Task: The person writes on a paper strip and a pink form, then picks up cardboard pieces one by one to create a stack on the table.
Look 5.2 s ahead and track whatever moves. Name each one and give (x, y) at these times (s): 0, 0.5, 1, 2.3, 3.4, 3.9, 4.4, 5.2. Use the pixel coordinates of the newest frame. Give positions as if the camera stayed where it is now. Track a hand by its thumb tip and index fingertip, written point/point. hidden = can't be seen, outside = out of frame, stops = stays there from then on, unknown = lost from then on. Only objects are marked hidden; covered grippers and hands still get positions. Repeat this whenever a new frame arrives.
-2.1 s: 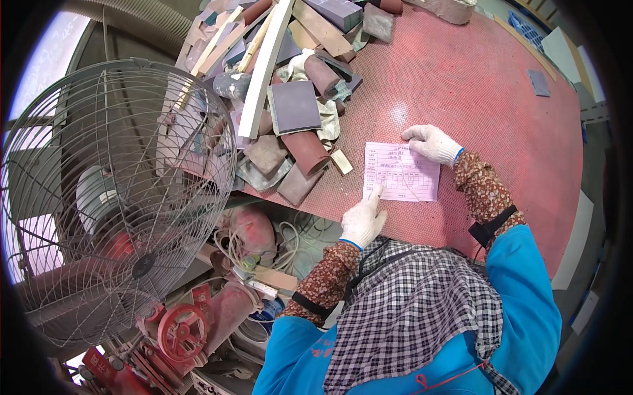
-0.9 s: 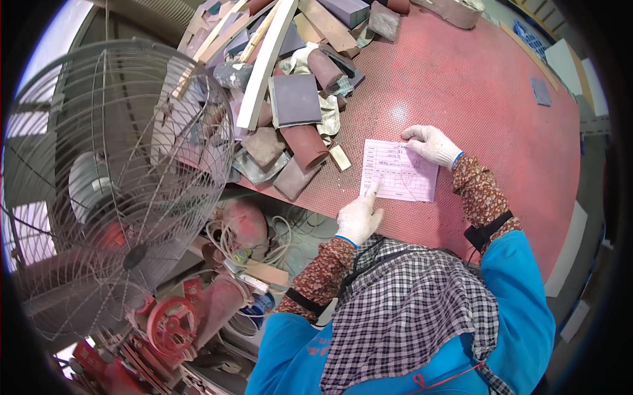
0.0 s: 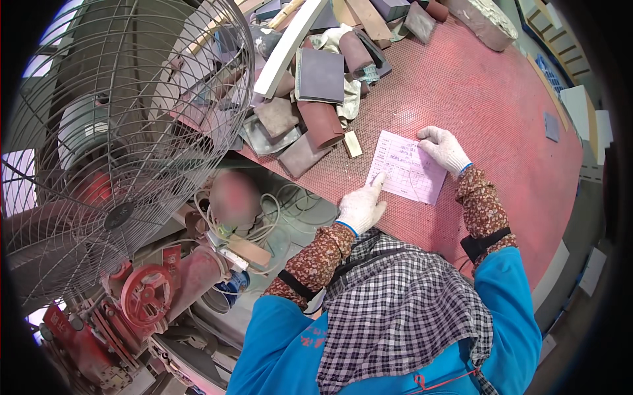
pink paper form: (408, 168) (407, 168) (408, 168) (408, 169) (383, 180) (344, 181) (337, 165) (313, 175)
gray-brown sanding pad: (303, 157) (303, 157) (303, 157) (303, 157) (305, 149) (299, 147) (300, 142) (294, 148)
left hand: (382, 204)/(380, 172) (382, 204)/(380, 172) (382, 205)/(380, 172) (381, 205)/(380, 173) (308, 166)/(283, 143) (300, 162)/(283, 145) (302, 162)/(282, 137) (297, 166)/(278, 141)
right hand: (423, 143)/(419, 136) (423, 143)/(419, 137) (423, 143)/(419, 137) (422, 144)/(419, 137) (400, 155)/(395, 153) (354, 160)/(349, 158) (347, 136)/(342, 133) (333, 146)/(334, 138)

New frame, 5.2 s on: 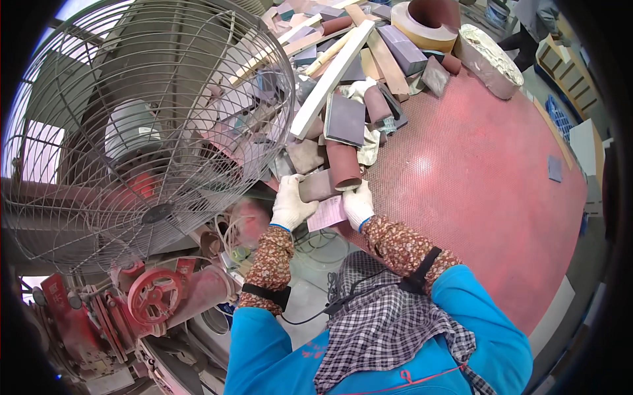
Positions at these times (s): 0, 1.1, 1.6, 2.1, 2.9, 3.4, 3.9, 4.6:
left hand: (316, 202)/(302, 177) (389, 199)/(390, 183) (488, 281)/(496, 273) (476, 377)/(477, 375) outside outside outside outside
right hand: (349, 187)/(351, 180) (468, 284)/(470, 275) (411, 375)/(411, 375) outside outside outside outside outside

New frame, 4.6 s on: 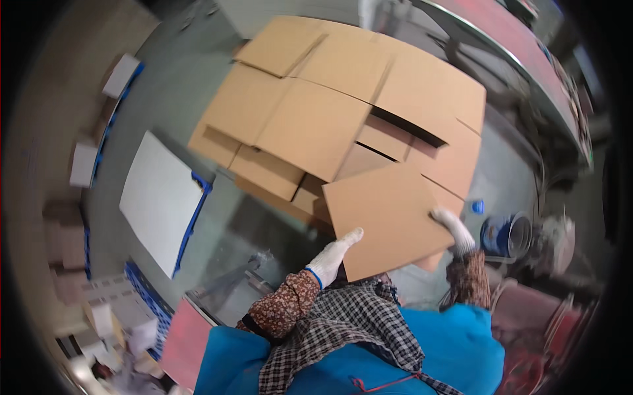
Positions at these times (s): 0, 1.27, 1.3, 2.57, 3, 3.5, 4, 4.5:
bundle of brown cardboard squares: (386, 219) (242, 387) (243, 385) (210, 379) stops
bundle of brown cardboard squares: (315, 126) (315, 126) (315, 126) (315, 126) (325, 129) (320, 147) (317, 185) (249, 274)
left hand: (355, 230)/(363, 231) (253, 392)/outside (256, 390)/outside (190, 334)/(185, 331) (268, 196)/(272, 191) (292, 182)/(291, 193) (288, 202)/(296, 208) (234, 299)/(253, 295)
right hand: (437, 214)/(427, 215) (261, 367)/(266, 354) (260, 364)/(264, 351) (309, 177)/(320, 163) (374, 111)/(375, 118) (371, 135)/(379, 138) (357, 181)/(356, 185) (259, 248)/(264, 249)

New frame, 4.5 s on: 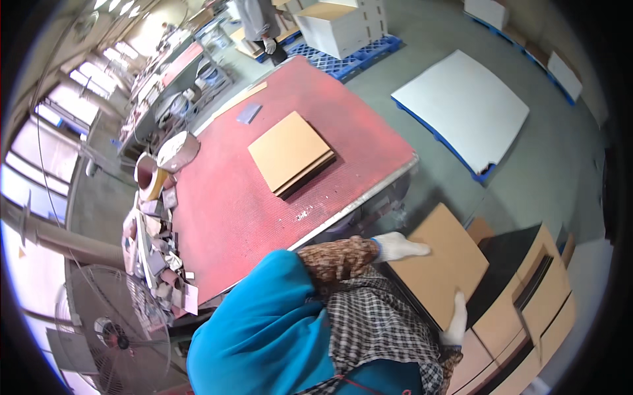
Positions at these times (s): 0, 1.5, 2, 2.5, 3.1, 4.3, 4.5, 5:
bundle of brown cardboard squares: (291, 153) (298, 190) (309, 184) (318, 174) (331, 146) (307, 146) (308, 146) (320, 141)
bundle of brown cardboard squares: (438, 265) (289, 149) (288, 152) (301, 135) (306, 122) (297, 118) (296, 118) (298, 113)
left hand: (430, 252)/(413, 254) (259, 159)/(272, 161) (250, 169)/(263, 167) (275, 155)/(287, 161) (254, 137)/(244, 143) (281, 213)/(263, 208) (277, 245)/(262, 244) (206, 273)/(204, 281)
right hand: (462, 294)/(452, 286) (341, 154)/(349, 153) (328, 143)/(338, 148) (357, 135)/(355, 133) (364, 114)/(356, 122) (360, 103)/(364, 104) (358, 95)/(361, 96) (376, 117)/(375, 119)

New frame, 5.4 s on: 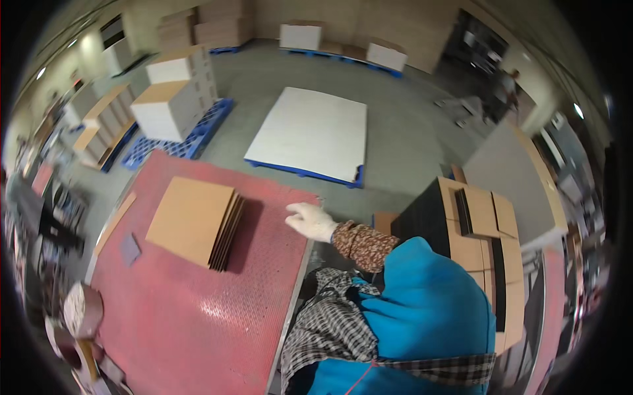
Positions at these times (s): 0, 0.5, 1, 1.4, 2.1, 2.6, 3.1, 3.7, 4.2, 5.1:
bundle of brown cardboard squares: (226, 235) (226, 235) (226, 235) (226, 235) (240, 242) (243, 245) (226, 284) stops
bundle of brown cardboard squares: (192, 220) (192, 220) (192, 220) (192, 220) (196, 224) (195, 227) (200, 258) stops
small cream sanding block: (203, 392) (225, 274) (227, 260) (223, 268) (242, 194) hidden hidden hidden hidden (151, 383)
blue-gray sandpaper square: (131, 249) (131, 249) (131, 249) (131, 249) (131, 249) (131, 249) (131, 249) (131, 249) (138, 223) (156, 383)
tape-wrapped brown seat pad: (338, 394) (338, 394) (338, 394) (338, 394) (338, 394) (338, 394) (338, 394) (346, 364) (356, 362) outside
left hand: outside (225, 290)/(237, 289) (236, 273)/(246, 264) (224, 277)/(246, 268) (185, 252)/(191, 254) (188, 256)/(196, 252) (229, 369)/(227, 357) (327, 376)/(334, 387) (338, 330)/(338, 328) outside/(162, 394)
right hand: (288, 220)/(290, 208) (236, 266)/(222, 266) (233, 256)/(223, 263) (230, 262)/(221, 269) (237, 185)/(232, 193) (242, 199)/(239, 207) (283, 193)/(281, 198) (147, 164)/(151, 166) (131, 230)/(135, 229) (145, 375)/(147, 370)

